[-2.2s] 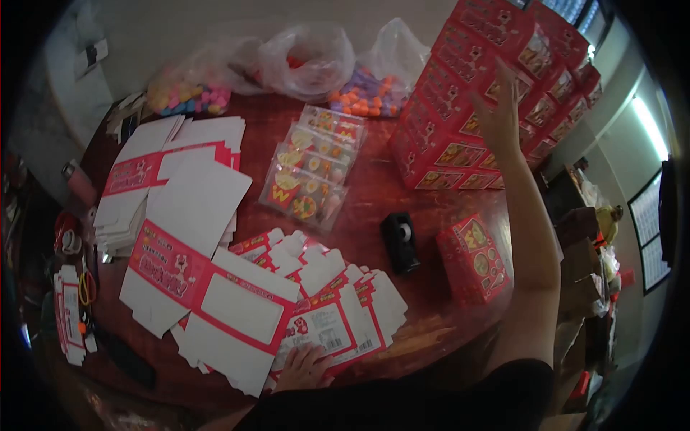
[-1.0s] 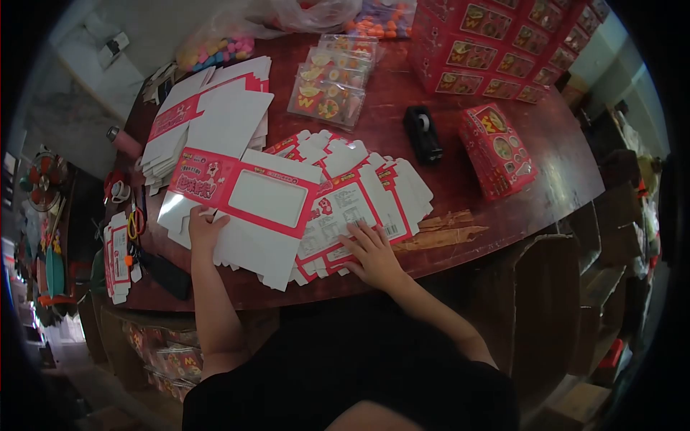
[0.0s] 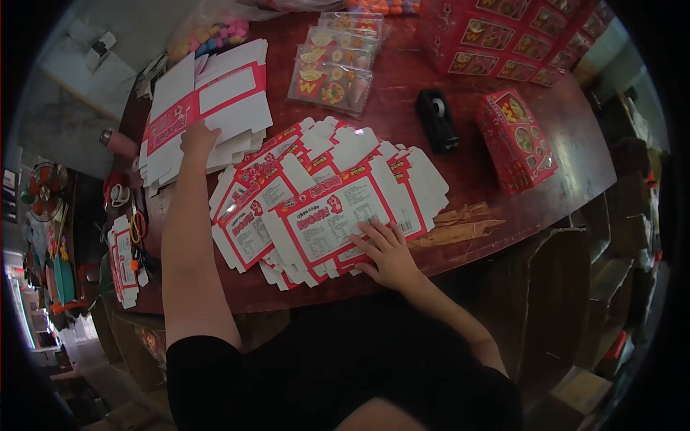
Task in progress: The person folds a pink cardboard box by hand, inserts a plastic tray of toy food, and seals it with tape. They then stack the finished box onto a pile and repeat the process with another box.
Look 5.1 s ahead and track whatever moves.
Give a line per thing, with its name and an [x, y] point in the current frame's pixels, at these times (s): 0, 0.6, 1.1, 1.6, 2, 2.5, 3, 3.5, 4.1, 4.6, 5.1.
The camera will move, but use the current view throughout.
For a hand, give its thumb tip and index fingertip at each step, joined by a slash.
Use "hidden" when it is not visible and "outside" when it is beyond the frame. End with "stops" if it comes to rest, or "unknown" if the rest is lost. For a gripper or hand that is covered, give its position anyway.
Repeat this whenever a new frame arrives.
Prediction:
pink cardboard toy box: [336, 219] [346, 213] [338, 256] [335, 220] [331, 221] [348, 254] [360, 245] [374, 249] [362, 257] [362, 255] [359, 261]
clear plastic tray of toy food: [330, 87] [330, 87] [330, 87] [329, 88] [342, 113] [371, 220] [439, 168] [391, 180] hidden hidden hidden
left hand: [215, 130]/[203, 120] [330, 225]/[315, 185] [342, 253]/[344, 223] [325, 238]/[320, 222] [321, 240]/[314, 220] [349, 258]/[346, 237] [334, 248]/[331, 235] [346, 253]/[344, 240] [343, 218]/[336, 190] [339, 213]/[340, 208] [343, 205]/[342, 198]
right hand: [361, 263]/[356, 238] [363, 201]/[370, 187] [359, 247]/[364, 233] [360, 98]/[374, 102] [398, 115]/[400, 110] [395, 229]/[391, 202] [431, 194]/[436, 172] [414, 178]/[410, 161] [384, 206]/[387, 175] [384, 204]/[376, 196] [378, 206]/[378, 198]

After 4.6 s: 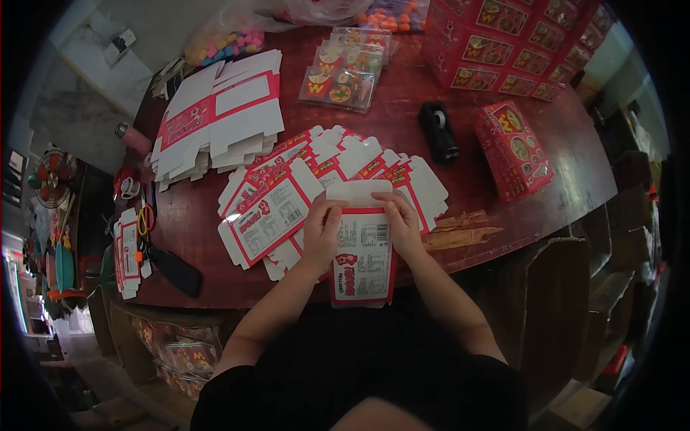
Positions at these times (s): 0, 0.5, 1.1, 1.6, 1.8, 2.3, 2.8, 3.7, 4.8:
pink cardboard toy box: [362, 251] [359, 256] [358, 255] [393, 197] [382, 235] [374, 263] [374, 269] [354, 246] [329, 244]
left hand: [342, 209]/[344, 206] [347, 202]/[346, 196] [338, 219]/[341, 207] [344, 231]/[318, 198] [349, 230]/[342, 197] [353, 230]/[347, 209] [360, 215]/[350, 206] [314, 190]/[322, 193] [306, 187]/[312, 191]
right hand: [384, 204]/[378, 197] [379, 205]/[379, 198] [389, 218]/[383, 203] [417, 214]/[416, 197] [400, 230]/[397, 209] [398, 222]/[402, 207] [394, 221]/[400, 213] [463, 150]/[460, 143] [439, 164]/[438, 163]

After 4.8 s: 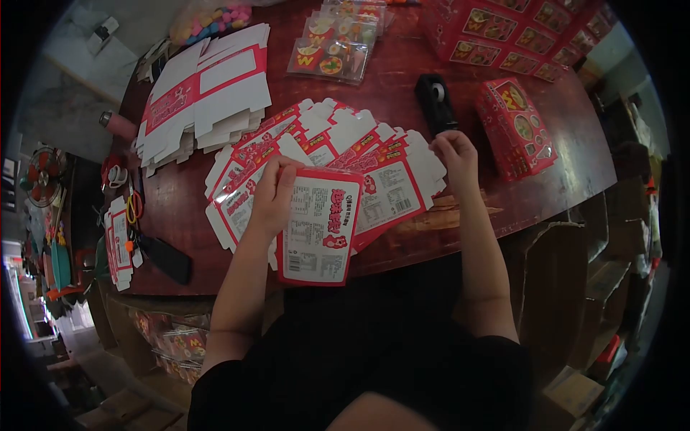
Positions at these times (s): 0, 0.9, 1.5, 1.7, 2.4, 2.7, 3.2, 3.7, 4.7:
pink cardboard toy box: [319, 226] [325, 233] [311, 160] [306, 157] [325, 156] [328, 158] [324, 149] [492, 113] [526, 113]
pink cardboard toy box: [386, 194] [386, 194] [386, 194] [386, 194] [386, 194] [386, 194] [386, 194] [386, 194] [359, 203]
left hand: [293, 165]/[300, 170] [331, 168]/[331, 170] [251, 171]/[244, 162] [247, 176]/[241, 167] [263, 175]/[252, 162] [264, 178]/[254, 160] [275, 182]/[249, 160] [379, 205]/[378, 173] [317, 200]/[292, 163]
right hand: [438, 140]/[436, 139] [391, 155]/[371, 144] [452, 117]/[452, 116] [457, 123]/[456, 122] [407, 169]/[408, 136] [402, 165]/[412, 132] [427, 157]/[425, 138] [537, 162]/[546, 142] [387, 196]/[403, 163]

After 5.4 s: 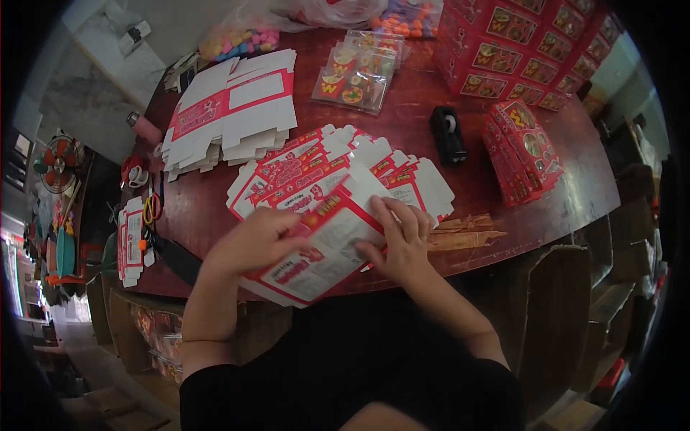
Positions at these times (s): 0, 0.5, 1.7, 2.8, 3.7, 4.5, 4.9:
pink cardboard toy box: [321, 244] [351, 273] [304, 198] [295, 181] [339, 268] [396, 246] [391, 245]
clear plastic tray of toy food: [349, 89] [349, 89] [349, 89] [323, 96] [350, 218] [465, 174] [417, 170]
stack of clear toy food trays: [367, 55] [367, 55] [367, 55] [353, 78] [363, 96] stops
left hand: [306, 248]/[298, 238] [354, 247]/[356, 251] [314, 231]/[310, 224] [311, 217]/[303, 202] [351, 261]/[352, 257] [359, 236]/[357, 224] [360, 240]/[357, 229]
right hand: [360, 242]/[375, 205] [364, 266]/[363, 250] [392, 33]/[399, 45] [369, 77]/[369, 59] [360, 264]/[373, 205] [457, 191]/[461, 173] [444, 159]/[439, 146]

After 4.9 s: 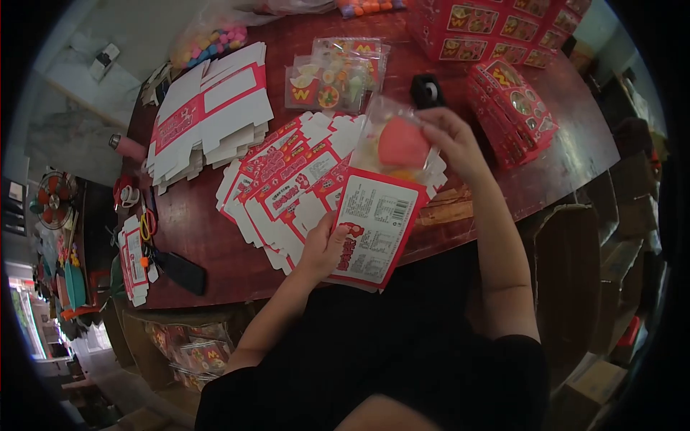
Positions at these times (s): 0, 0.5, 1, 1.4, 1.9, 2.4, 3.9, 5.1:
pink cardboard toy box: [373, 228] [371, 228] [374, 232] [371, 234] [364, 237] [348, 164] [377, 240] [335, 230]
left hand: [347, 226]/[345, 213] [353, 190]/[346, 168] [343, 185]/[338, 181] [353, 178]/[346, 170] [344, 200]/[345, 187] [280, 171]/[275, 161] [357, 179]/[353, 174] [279, 183]/[291, 182]
right hand: [425, 128]/[418, 115] [385, 175]/[393, 149] [396, 177]/[390, 168] [386, 179]/[390, 172] [388, 189]/[383, 185] [394, 220]/[398, 187] [393, 178]/[398, 172] [444, 114]/[445, 114]

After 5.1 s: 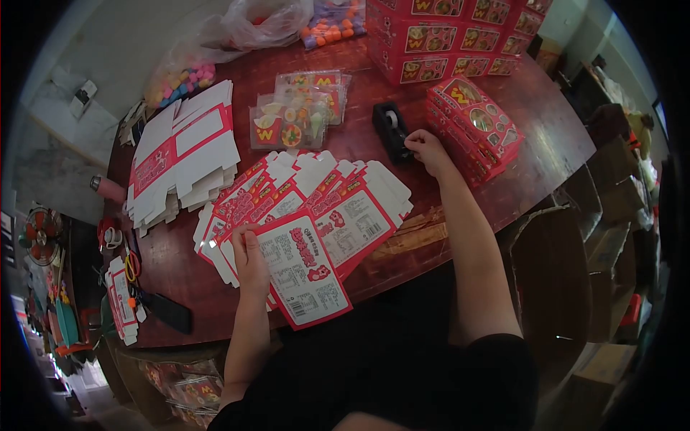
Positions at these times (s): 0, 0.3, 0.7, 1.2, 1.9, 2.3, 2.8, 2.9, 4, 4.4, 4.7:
pink cardboard toy box: [302, 269] [309, 269] [312, 266] [320, 278] [310, 250] [305, 249] [301, 222] [295, 209] [352, 211] [497, 101] [475, 109]
left hand: [245, 230]/[256, 227] [256, 227]/[265, 225] [277, 215]/[284, 214] [330, 218]/[330, 215] [251, 214]/[262, 209] [239, 220]/[250, 213] [231, 211]/[239, 207] [227, 205]/[234, 201] [364, 248]/[358, 217] [340, 239]/[326, 209] [323, 245]/[301, 204]
right hand: [405, 141]/[406, 140] [410, 146]/[411, 148] [389, 170]/[390, 167] [346, 237]/[324, 202] [405, 137]/[409, 138] [410, 142]/[412, 143] [401, 178]/[400, 176] [382, 220]/[380, 193] [457, 230]/[452, 193] [540, 132]/[548, 121] [522, 124]/[540, 115]

